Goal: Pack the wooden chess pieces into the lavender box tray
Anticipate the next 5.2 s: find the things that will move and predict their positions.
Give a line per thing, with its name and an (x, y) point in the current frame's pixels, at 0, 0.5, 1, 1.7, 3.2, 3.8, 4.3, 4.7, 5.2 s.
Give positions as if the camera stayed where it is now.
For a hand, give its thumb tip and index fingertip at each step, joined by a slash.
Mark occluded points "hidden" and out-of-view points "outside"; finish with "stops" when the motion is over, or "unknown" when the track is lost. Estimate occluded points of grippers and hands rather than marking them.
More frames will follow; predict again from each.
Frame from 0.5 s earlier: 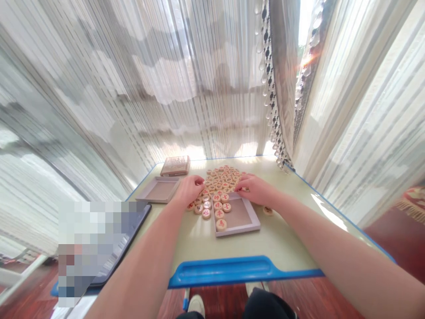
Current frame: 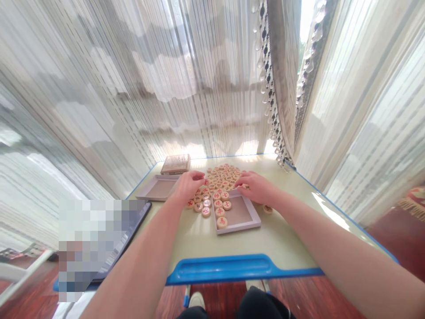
round wooden chess piece with red character: hidden hidden hidden (217, 180) (225, 206) stops
left hand: (206, 181)/(205, 177) (202, 183)/(201, 180) (206, 190)/(207, 188) (217, 184)/(214, 181) (212, 181)/(213, 183) (211, 181)/(212, 185) (207, 186)/(209, 184) stops
right hand: (239, 188)/(235, 189) (240, 190)/(235, 194) (240, 190)/(235, 194) (234, 188)/(228, 184) (228, 208)/(229, 212) (229, 205)/(227, 204) (252, 179)/(250, 180) (246, 182)/(244, 182) (245, 182)/(246, 182)

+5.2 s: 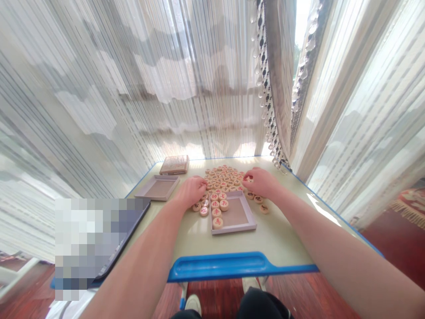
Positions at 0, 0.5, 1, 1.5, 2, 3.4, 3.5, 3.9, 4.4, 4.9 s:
round wooden chess piece with red character: hidden hidden hidden (245, 185) (235, 196) (227, 214) stops
left hand: (205, 185)/(209, 187) (205, 184)/(209, 186) (204, 184)/(208, 185) (204, 184)/(208, 185) (204, 185)/(208, 186) (202, 177)/(209, 175) (203, 177)/(209, 176) (207, 179)/(212, 181) (206, 180)/(211, 182) (206, 181)/(210, 184)
right hand: (243, 182)/(244, 182) (240, 185)/(242, 185) (243, 183)/(245, 182) (243, 184)/(245, 183) (237, 200)/(238, 196) (234, 217)/(235, 216) (233, 216)/(234, 215) (231, 216)/(231, 216) (236, 191)/(239, 195) (244, 190)/(240, 188)

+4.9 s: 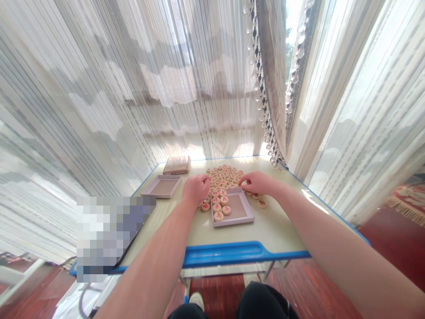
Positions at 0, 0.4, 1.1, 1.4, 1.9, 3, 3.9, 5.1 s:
round wooden chess piece with red character: hidden hidden (244, 180) (225, 205) stops
right hand: (243, 186)/(239, 186) (246, 183)/(238, 180) (243, 182)/(244, 181) (229, 209)/(226, 206) (228, 212)/(225, 208) (231, 212)/(228, 202) (228, 190)/(223, 186) (244, 178)/(241, 179)

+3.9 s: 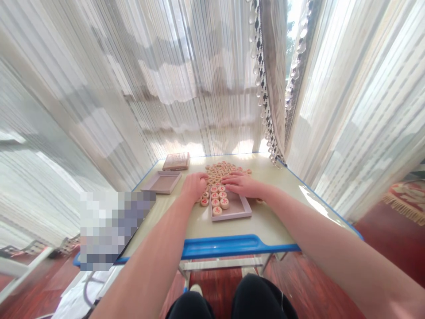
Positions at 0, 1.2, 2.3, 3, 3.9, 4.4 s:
round wooden chess piece with red character: hidden hidden (235, 204) (233, 209) (227, 212) (226, 211)
left hand: (202, 179)/(208, 179) (202, 180)/(209, 181) (200, 188)/(204, 190) (196, 187)/(200, 187) (198, 188)/(202, 189) (200, 188)/(204, 190)
right hand: (226, 186)/(221, 183) (242, 175)/(240, 176) (241, 206)/(238, 204) (239, 210)/(233, 208) (232, 213)/(235, 205) (232, 215)/(237, 205)

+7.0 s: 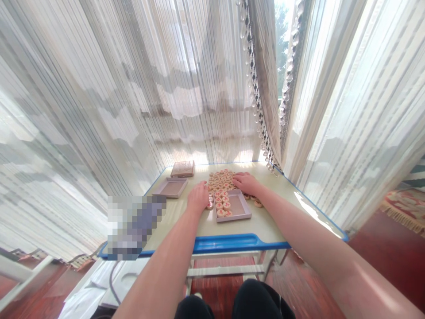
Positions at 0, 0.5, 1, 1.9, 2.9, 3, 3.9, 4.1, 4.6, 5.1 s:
round wooden chess piece with red character: hidden hidden (238, 180) (236, 204) (228, 210) (228, 209) (238, 210) (238, 211) (237, 211) (235, 209)
right hand: (233, 181)/(232, 180) (236, 179)/(235, 183) (238, 180)/(237, 179) (237, 205)/(236, 202) (231, 218)/(229, 211) (231, 217)/(228, 211) (240, 211)/(235, 212) (239, 210)/(237, 210) (239, 212)/(236, 208) (236, 209)/(238, 209)

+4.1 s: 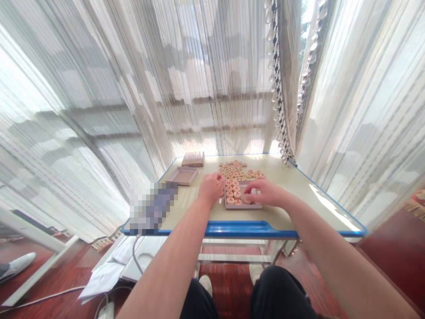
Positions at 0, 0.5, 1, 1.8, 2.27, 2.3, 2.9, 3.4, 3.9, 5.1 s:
round wooden chess piece with red character: (248, 199) (246, 199) (244, 197) (238, 200) stops
left hand: (222, 179)/(222, 181) (222, 179)/(222, 182) (223, 178)/(222, 182) (223, 178)/(222, 182) (222, 177)/(221, 182) (223, 177)/(222, 182) (219, 179)/(221, 181) (210, 184)/(217, 179) (205, 184)/(210, 178) (213, 167)/(215, 169)
right hand: (249, 198)/(247, 198) (249, 199)/(246, 196) (246, 196)/(248, 196) (241, 203)/(237, 199) (242, 201)/(241, 202) (242, 201)/(240, 202) (245, 198)/(238, 198) (253, 183)/(246, 181) (255, 187)/(246, 186) (259, 173)/(256, 173)

